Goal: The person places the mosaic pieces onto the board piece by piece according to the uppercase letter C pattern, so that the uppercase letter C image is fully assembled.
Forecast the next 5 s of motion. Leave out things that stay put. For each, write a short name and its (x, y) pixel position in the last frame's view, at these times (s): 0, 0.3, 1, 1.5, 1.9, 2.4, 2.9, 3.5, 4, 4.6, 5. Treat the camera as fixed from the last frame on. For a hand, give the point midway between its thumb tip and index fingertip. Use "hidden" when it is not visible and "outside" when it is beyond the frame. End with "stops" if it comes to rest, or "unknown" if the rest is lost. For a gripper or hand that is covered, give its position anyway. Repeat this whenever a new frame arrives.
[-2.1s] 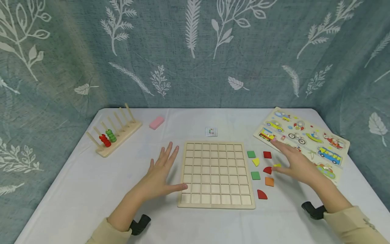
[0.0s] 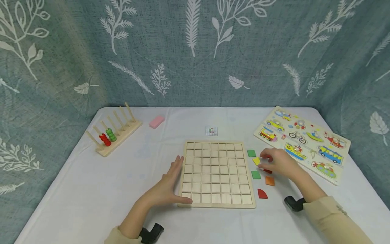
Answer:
yellow quarter-circle tile: (256, 161) (256, 161) (256, 161) (256, 160) (257, 160) (257, 160) (259, 160) (257, 158) (253, 159) (247, 157) (242, 156)
left hand: (180, 176) (181, 178) (180, 182) stops
right hand: (249, 161) (248, 161) (246, 161) (247, 160) (247, 160) (247, 160) (248, 160) (247, 158) (243, 158) (236, 157) (232, 157)

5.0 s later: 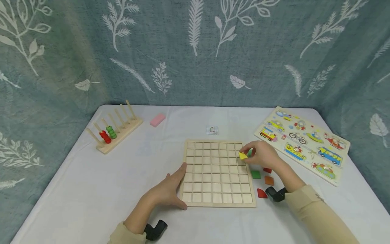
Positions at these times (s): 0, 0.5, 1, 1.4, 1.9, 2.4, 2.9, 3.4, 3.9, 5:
yellow quarter-circle tile: (243, 156) (239, 156) (232, 155) (228, 153) (223, 152) (218, 152) (214, 151) (212, 151) (210, 151) (207, 153)
right hand: (232, 156) (228, 155) (223, 154) (220, 153) (214, 152) (210, 151) (206, 151) (204, 151) (202, 151) (200, 151)

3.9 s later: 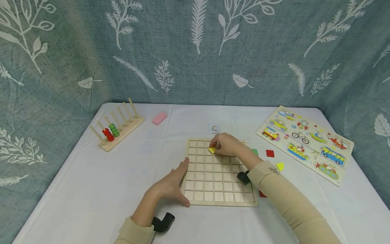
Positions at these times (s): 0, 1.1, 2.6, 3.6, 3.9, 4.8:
right hand: (204, 150) (202, 149) (206, 146) (227, 150) (232, 152) (250, 153)

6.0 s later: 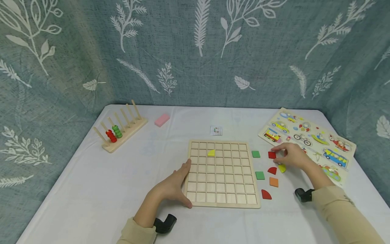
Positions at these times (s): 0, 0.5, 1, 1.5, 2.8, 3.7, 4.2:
red square tile: (272, 155) (272, 155) (271, 155) (267, 154) (243, 153) (230, 151) (224, 151)
right hand: (262, 154) (262, 155) (262, 155) (258, 154) (236, 152) (222, 150) (216, 151)

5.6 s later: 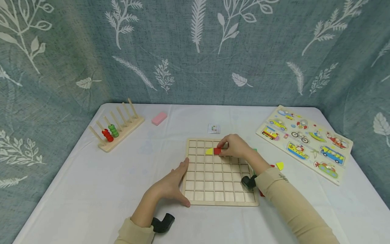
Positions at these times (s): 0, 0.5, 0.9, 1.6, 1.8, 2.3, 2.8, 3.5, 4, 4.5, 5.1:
right hand: (210, 151) (210, 150) (211, 149) (217, 148) (219, 148) (227, 150) (238, 151) (254, 155) (262, 157) (267, 162) (269, 165)

